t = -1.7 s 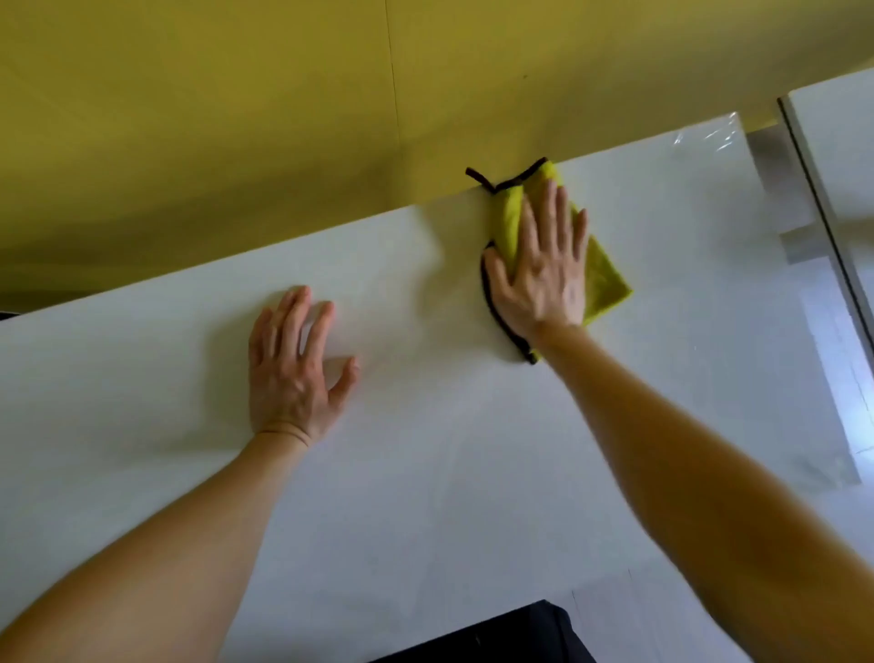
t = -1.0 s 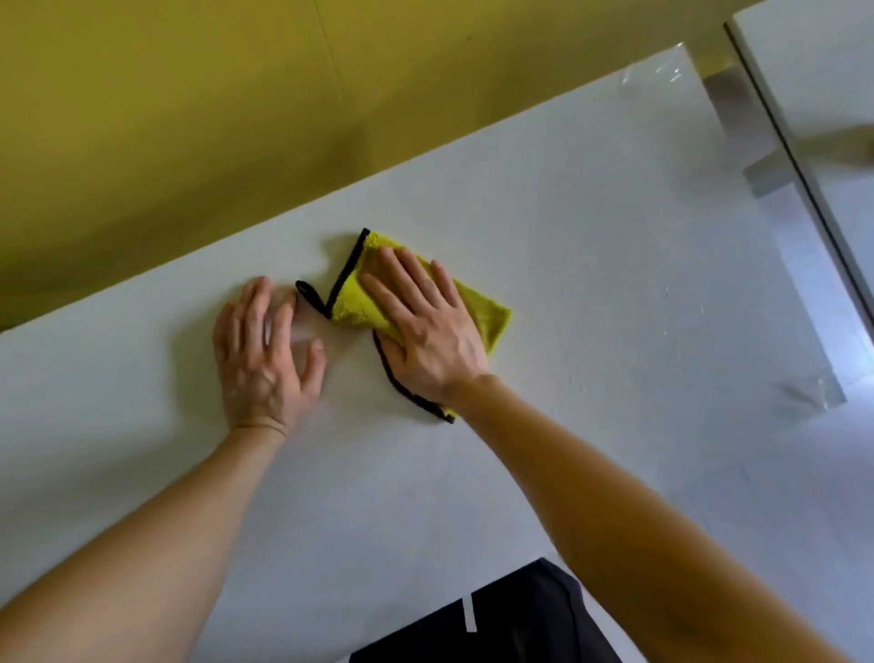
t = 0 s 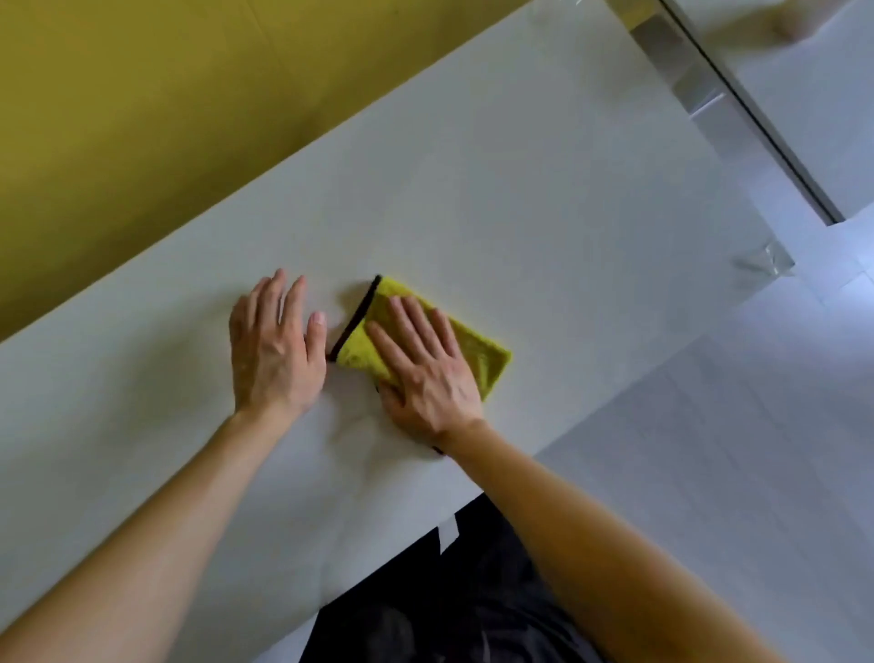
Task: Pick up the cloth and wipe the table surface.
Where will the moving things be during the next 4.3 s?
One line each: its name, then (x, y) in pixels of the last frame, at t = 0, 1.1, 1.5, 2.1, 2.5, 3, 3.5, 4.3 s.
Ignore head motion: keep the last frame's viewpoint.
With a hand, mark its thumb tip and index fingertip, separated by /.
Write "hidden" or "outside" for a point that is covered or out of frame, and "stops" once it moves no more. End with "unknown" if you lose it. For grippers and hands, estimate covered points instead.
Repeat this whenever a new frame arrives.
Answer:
yellow cloth with black trim: (421, 350) (591, 311) (671, 295) (736, 244) (657, 269) (708, 197) (606, 84) (647, 146)
left hand: (315, 306)/(293, 274) (385, 412)/(327, 292) (436, 381)/(409, 277) (558, 322)/(550, 191) (551, 320)/(548, 186) (569, 204)/(526, 170) (517, 157)/(494, 112) (515, 159)/(494, 113)
right hand: (378, 378)/(376, 318) (527, 304)/(554, 253) (641, 285)/(641, 244) (699, 243)/(704, 197) (620, 285)/(602, 245) (669, 204)/(661, 160) (574, 89)/(568, 44) (612, 187)/(603, 122)

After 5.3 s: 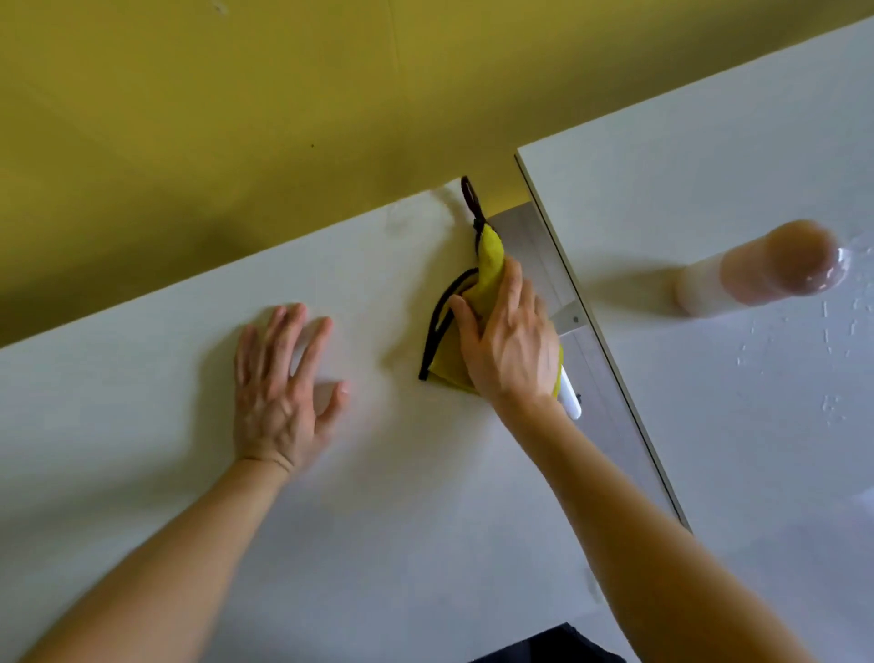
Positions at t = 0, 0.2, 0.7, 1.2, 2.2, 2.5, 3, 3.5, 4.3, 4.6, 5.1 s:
yellow cloth with black trim: (485, 317) (491, 331) (507, 366) (499, 362) (482, 303) (514, 406) (555, 487) (570, 528) (556, 588) (450, 639) (446, 634)
left hand: (341, 374)/(319, 316) (343, 373)/(318, 315) (346, 376)/(320, 317) (342, 375)/(324, 321) (440, 444)/(434, 388) (438, 442)/(436, 386) (438, 439)/(439, 384) (447, 438)/(444, 385) (389, 595)/(422, 556) (387, 593)/(424, 558) (389, 598)/(426, 563)
right hand: (465, 293)/(519, 260) (472, 298)/(520, 273) (484, 334)/(529, 304) (474, 347)/(505, 303) (468, 287)/(499, 247) (515, 376)/(539, 344) (538, 471)/(554, 423) (571, 511)/(588, 465) (543, 583)/(611, 582) (438, 624)/(503, 620) (435, 626)/(497, 621)

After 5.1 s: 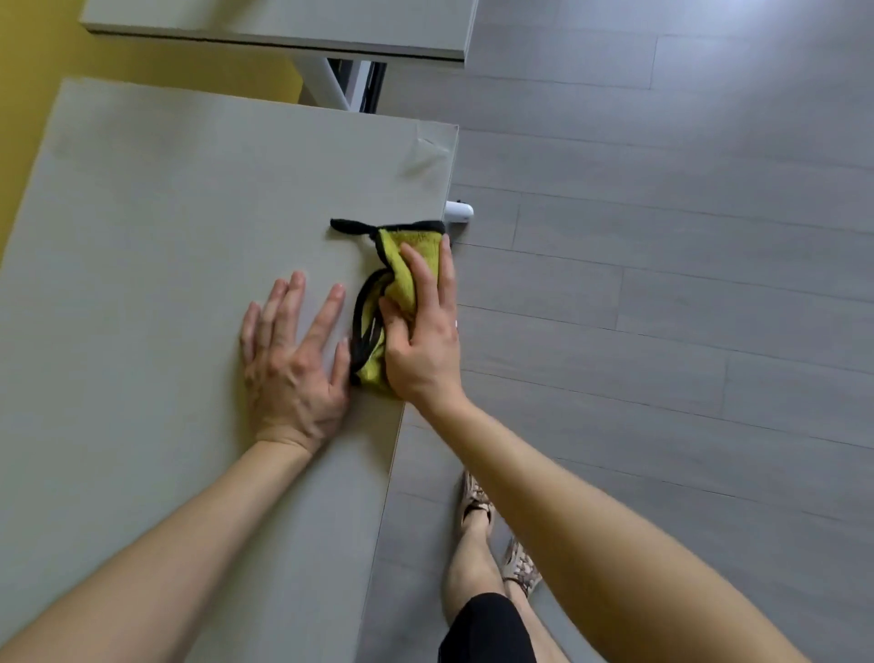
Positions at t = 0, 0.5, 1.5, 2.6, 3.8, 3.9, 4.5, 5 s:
yellow cloth with black trim: (400, 301) (393, 342) (369, 476) (346, 570) outside outside outside outside
left hand: (342, 334)/(332, 282) (341, 331)/(328, 282) (342, 334)/(330, 283) (269, 653)/(272, 600) (266, 662)/(273, 601) outside/(273, 605) outside outside
right hand: (393, 310)/(403, 243) (383, 341)/(396, 279) (367, 479)/(381, 417) (341, 568)/(369, 512) outside/(334, 662) outside outside outside

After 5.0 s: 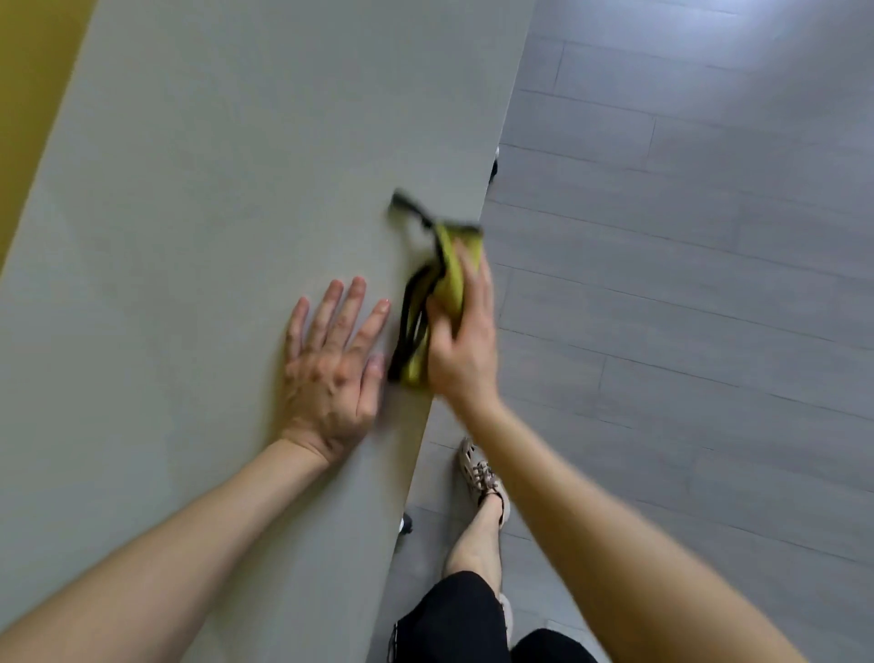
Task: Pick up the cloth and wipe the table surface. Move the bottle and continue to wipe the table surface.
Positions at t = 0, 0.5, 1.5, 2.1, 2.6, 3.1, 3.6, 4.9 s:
yellow cloth with black trim: (440, 298) (433, 305) (380, 495) (369, 552) outside outside outside outside
left hand: (376, 349)/(378, 294) (349, 376)/(353, 334) (314, 505)/(312, 454) (313, 510)/(312, 455) (310, 516)/(310, 460) outside outside outside
right hand: (437, 304)/(457, 242) (429, 301)/(454, 245) (375, 497)/(397, 438) (361, 559)/(377, 498) outside outside outside/(355, 634) outside

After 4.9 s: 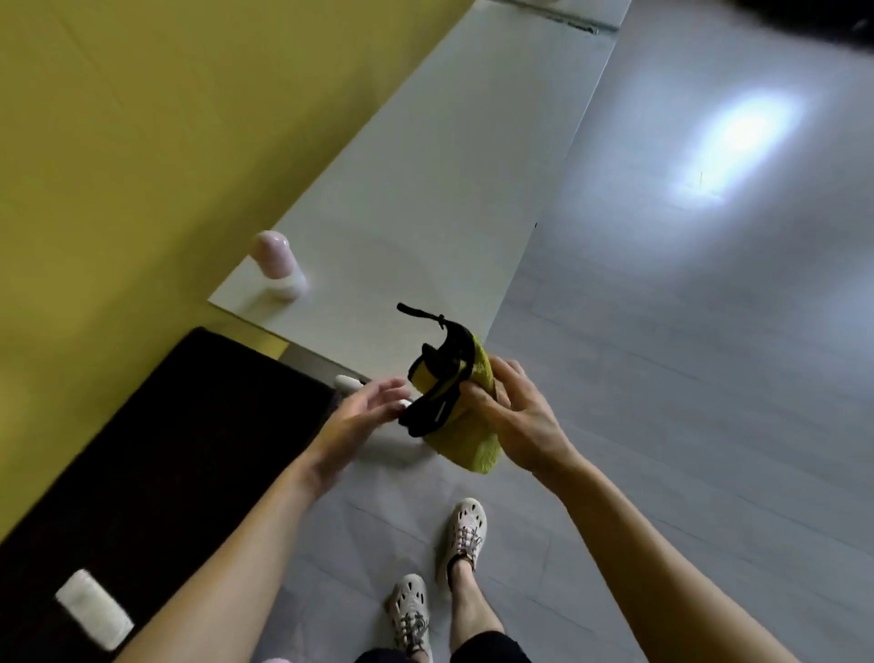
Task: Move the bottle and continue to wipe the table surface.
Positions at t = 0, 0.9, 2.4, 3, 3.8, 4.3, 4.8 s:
yellow cloth with black trim: (455, 396) (349, 322) (329, 311) (342, 354) (341, 345) (325, 356) (296, 335)
left hand: (413, 404)/(414, 385) (329, 286)/(319, 278) (345, 320)/(311, 321) (322, 364)/(308, 360) (369, 322)/(313, 355) (326, 343)/(296, 363) (309, 321)/(261, 326)
right hand: (461, 381)/(454, 361) (366, 281)/(382, 289) (310, 282)/(315, 310) (322, 274)/(327, 257) (382, 249)/(381, 227) (303, 297)/(286, 288) (306, 291)/(287, 282)

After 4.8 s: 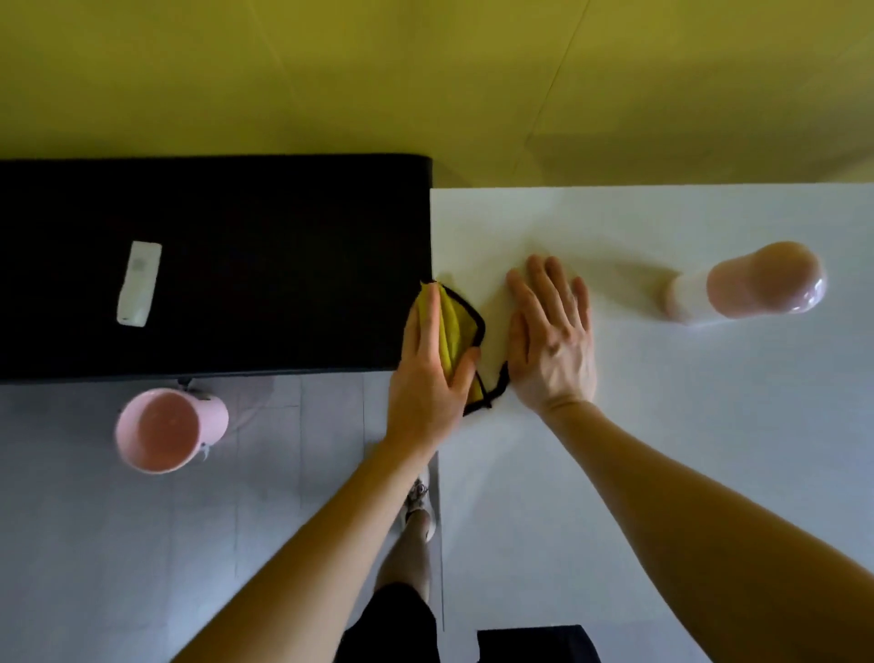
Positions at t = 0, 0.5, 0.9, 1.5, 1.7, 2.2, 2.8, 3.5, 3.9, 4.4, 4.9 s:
yellow cloth with black trim: (451, 344) (450, 302) (456, 370) (451, 304) (460, 514) (455, 564) (452, 403) (447, 236) (448, 221) (528, 275) (515, 219)
left hand: (480, 349)/(436, 289) (475, 294)/(427, 239) (479, 358)/(433, 301) (468, 304)/(416, 254) (481, 504)/(430, 446) (474, 559)/(428, 503) (462, 385)/(421, 340) (459, 232)/(413, 196) (461, 206)/(414, 168) (478, 235)/(436, 187) (457, 284)/(424, 251)
right hand: (524, 309)/(523, 270) (517, 311)/(524, 269) (511, 315)/(523, 270) (503, 321)/(510, 273) (482, 345)/(478, 290) (491, 331)/(472, 294) (510, 325)/(505, 278) (527, 316)/(526, 279) (524, 317)/(526, 280) (574, 283)/(592, 258) (480, 184)/(505, 191)

